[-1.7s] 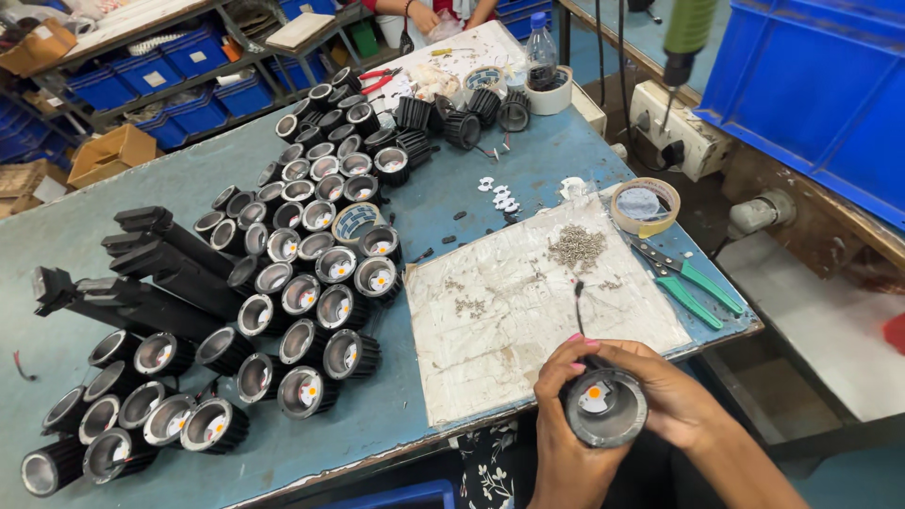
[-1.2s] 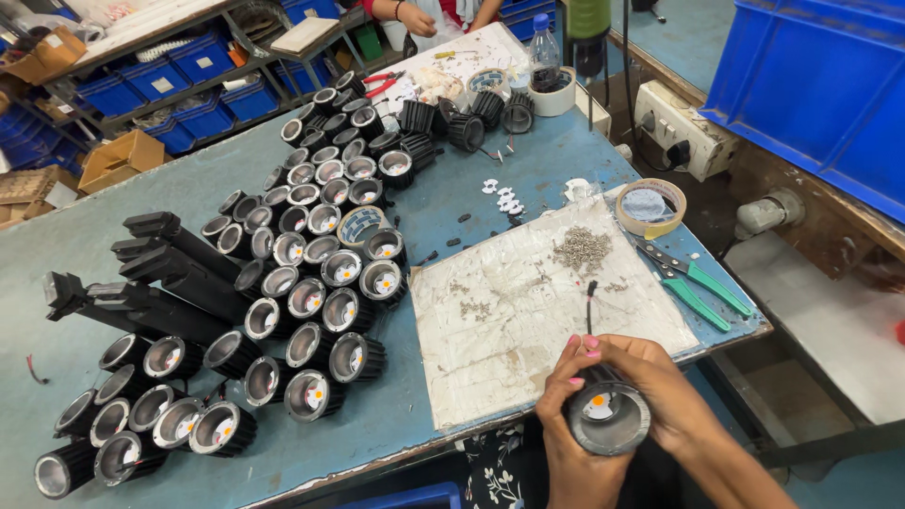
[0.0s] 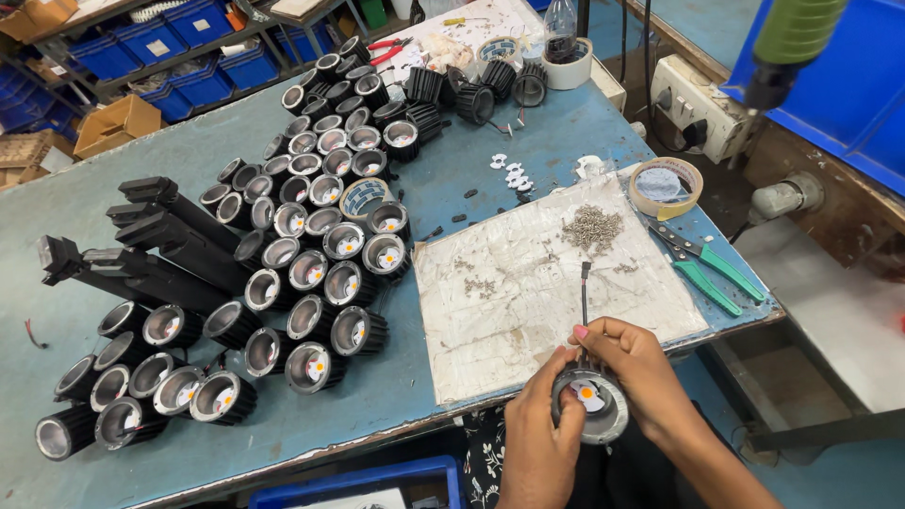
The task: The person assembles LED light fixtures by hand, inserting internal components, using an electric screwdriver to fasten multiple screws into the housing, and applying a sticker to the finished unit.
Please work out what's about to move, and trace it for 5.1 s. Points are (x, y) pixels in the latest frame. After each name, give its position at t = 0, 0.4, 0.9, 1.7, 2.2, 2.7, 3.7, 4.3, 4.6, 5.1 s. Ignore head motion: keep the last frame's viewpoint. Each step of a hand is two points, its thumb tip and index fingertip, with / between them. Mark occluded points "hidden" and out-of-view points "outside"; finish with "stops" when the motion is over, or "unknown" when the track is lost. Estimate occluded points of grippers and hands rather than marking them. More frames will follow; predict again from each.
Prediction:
black finned LED light housing with wire: (590, 403) (596, 409) (580, 401) (576, 395) (578, 387) (583, 380) (544, 383) (529, 365) (543, 342) (550, 311)
left hand: (569, 392)/(568, 354) (584, 406)/(592, 347) (581, 394)/(580, 353) (575, 384)/(572, 350) (565, 384)/(572, 348) (558, 376)/(567, 347) (554, 394)/(543, 348) (521, 384)/(521, 338) (530, 350)/(549, 309) (563, 333)/(549, 294)
right hand: (581, 332)/(575, 348) (583, 331)/(579, 346) (588, 342)/(582, 352) (583, 346)/(583, 361) (584, 339)/(578, 355) (592, 349)/(575, 348) (598, 346)/(590, 351) (563, 407)/(559, 370) (547, 386)/(554, 326) (563, 348)/(554, 310)

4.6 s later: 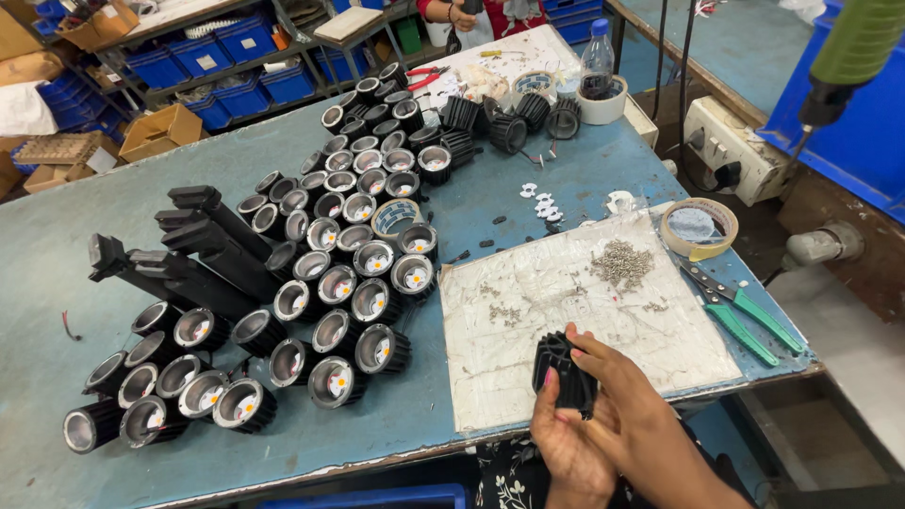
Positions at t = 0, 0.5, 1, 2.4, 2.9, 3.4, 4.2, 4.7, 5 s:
black finned LED light housing with wire: (564, 375) (572, 343) stops
small silver screw: hidden hidden hidden hidden hidden hidden hidden (638, 236) (633, 202)
left hand: (550, 381)/(570, 340) (583, 366)/(571, 326) (578, 373)/(578, 353) (580, 369)/(572, 348) (570, 338)/(573, 332) stops
right hand: (566, 421)/(577, 359) (583, 382)/(576, 342) (547, 262)/(539, 251) (580, 340)/(572, 323) (584, 343)/(576, 331) (589, 264)/(587, 257) (586, 277)/(583, 271) (646, 233)/(638, 222) (642, 197)/(642, 194)

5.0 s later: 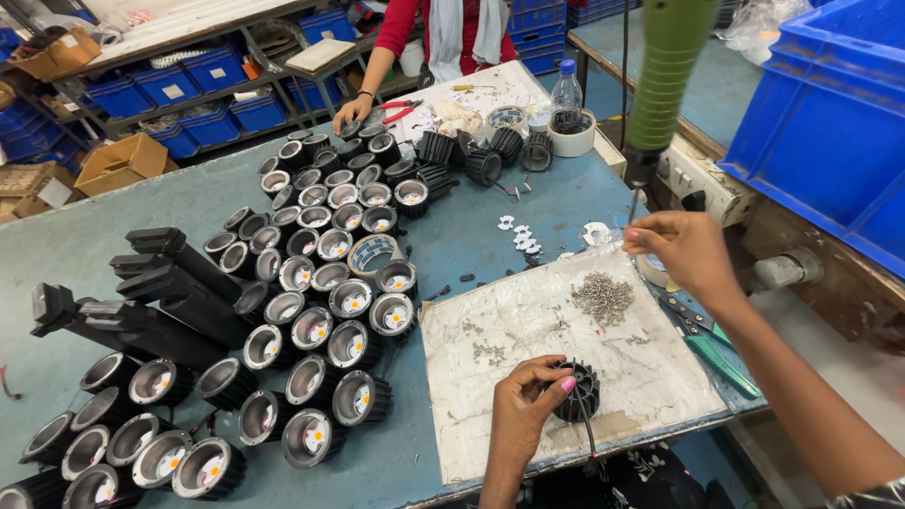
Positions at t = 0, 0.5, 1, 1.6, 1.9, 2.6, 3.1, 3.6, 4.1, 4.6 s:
green electric screwdriver: (666, 71) (666, 71) (666, 71) (763, 113) (710, 158) (637, 192) (635, 202) (631, 204) (613, 205) (613, 218)
small silver screw: (625, 240) (557, 224) (613, 238) (676, 299) (605, 374) (569, 386) (568, 387) hidden hidden hidden
left hand: (570, 381)/(568, 375) (569, 381)/(568, 377) (571, 381)/(570, 375) (568, 387)/(568, 378) (572, 389)/(571, 377) (577, 390)/(574, 378) (577, 389)/(575, 374) (587, 431)/(575, 385) stops
right hand: (634, 236)/(633, 232) (555, 229)/(557, 228) (614, 242)/(624, 232) (727, 93)/(771, 58) (706, 187)/(657, 197) (602, 240)/(576, 266) (602, 242)/(574, 275) (605, 241)/(579, 275) (593, 247)/(572, 264) (593, 259)/(571, 280)

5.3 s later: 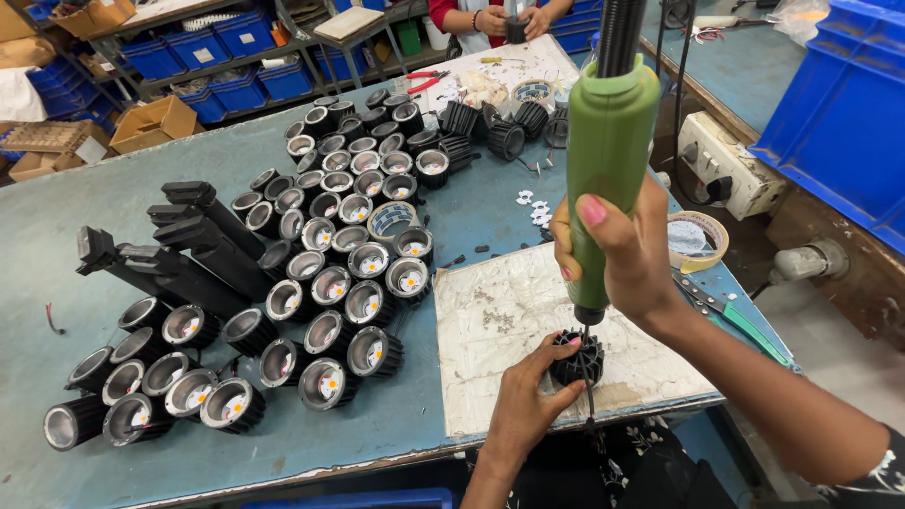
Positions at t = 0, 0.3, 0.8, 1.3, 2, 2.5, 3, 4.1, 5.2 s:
green electric screwdriver: (608, 181) (616, 178) (624, 173) (784, 125) (878, 141) (789, 161) (744, 178) (760, 160) (718, 240)
small silver screw: hidden hidden hidden hidden hidden (596, 356) (590, 358) (617, 346) (588, 341)
left hand: (586, 389)/(576, 344) (588, 389)/(576, 342) (590, 389)/(579, 343) (590, 338)/(585, 324) (620, 310)/(601, 300) (590, 359)/(568, 335) (586, 367)/(554, 338) (608, 402)/(557, 301) (581, 362)/(576, 356)
right hand: (588, 198)/(573, 217) (594, 194)/(576, 218) (607, 191)/(580, 223) (831, 98)/(732, 135) outside/(835, 146) (883, 139)/(738, 163) (858, 152)/(700, 167) (835, 91)/(767, 130) (741, 194)/(735, 210)

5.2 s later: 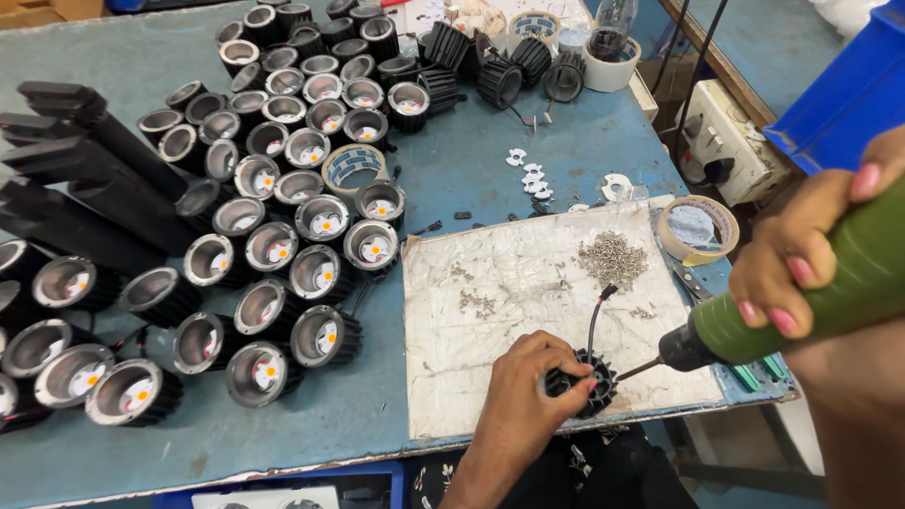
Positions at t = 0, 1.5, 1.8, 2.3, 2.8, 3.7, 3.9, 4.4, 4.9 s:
black finned LED light housing with wire: (581, 383) (583, 380) (588, 388) (594, 397) (592, 401) (594, 402) (590, 400) stops
green electric screwdriver: (827, 283) (808, 241) (835, 232) outside (901, 242) (830, 247) (846, 243) outside (886, 235)
left hand: (591, 387)/(585, 377) (595, 422)/(589, 372) (598, 429)/(592, 377) (615, 441)/(577, 353) (618, 444)/(593, 359) (626, 443)/(595, 363) (623, 443)/(589, 365) (621, 440)/(586, 359) (622, 435)/(587, 356)
right hand: (885, 228)/(862, 246) (877, 322)/(748, 254) (852, 304)/(740, 263) outside/(861, 249) (848, 276)/(776, 241) (656, 277)/(678, 313) (687, 275)/(719, 274) (789, 238)/(810, 232) (753, 237)/(779, 241)

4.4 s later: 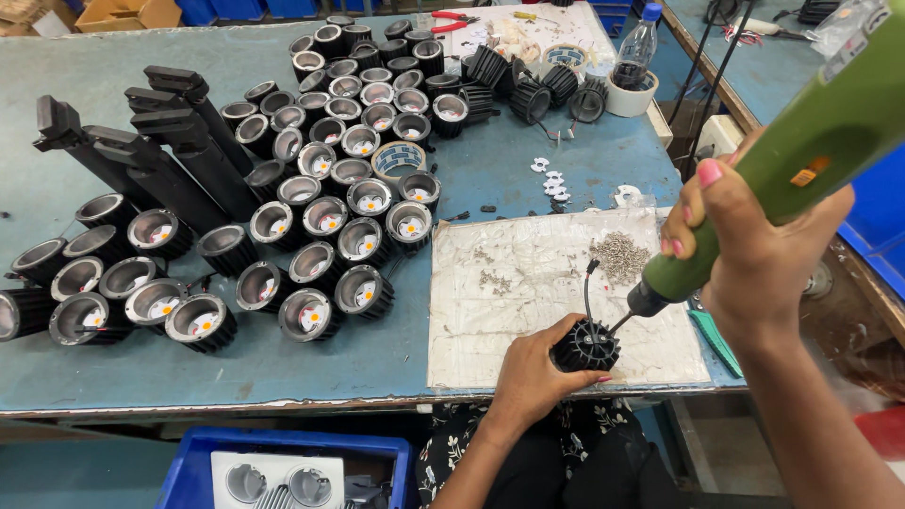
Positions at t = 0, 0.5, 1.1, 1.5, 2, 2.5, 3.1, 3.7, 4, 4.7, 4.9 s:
green electric screwdriver: (785, 158) (771, 166) (774, 163) (758, 161) (799, 148) (751, 155) (751, 159) (758, 159) (750, 163) (755, 165) (751, 173)
right hand: (712, 169)/(728, 169) (690, 171)/(711, 178) (684, 177)/(695, 198) (668, 188)/(682, 207) (711, 169)/(732, 171) (663, 183)/(682, 191) (664, 181)/(685, 186) (670, 180)/(684, 201) (662, 182)/(680, 207) (664, 183)/(679, 203) (656, 218)/(687, 186)

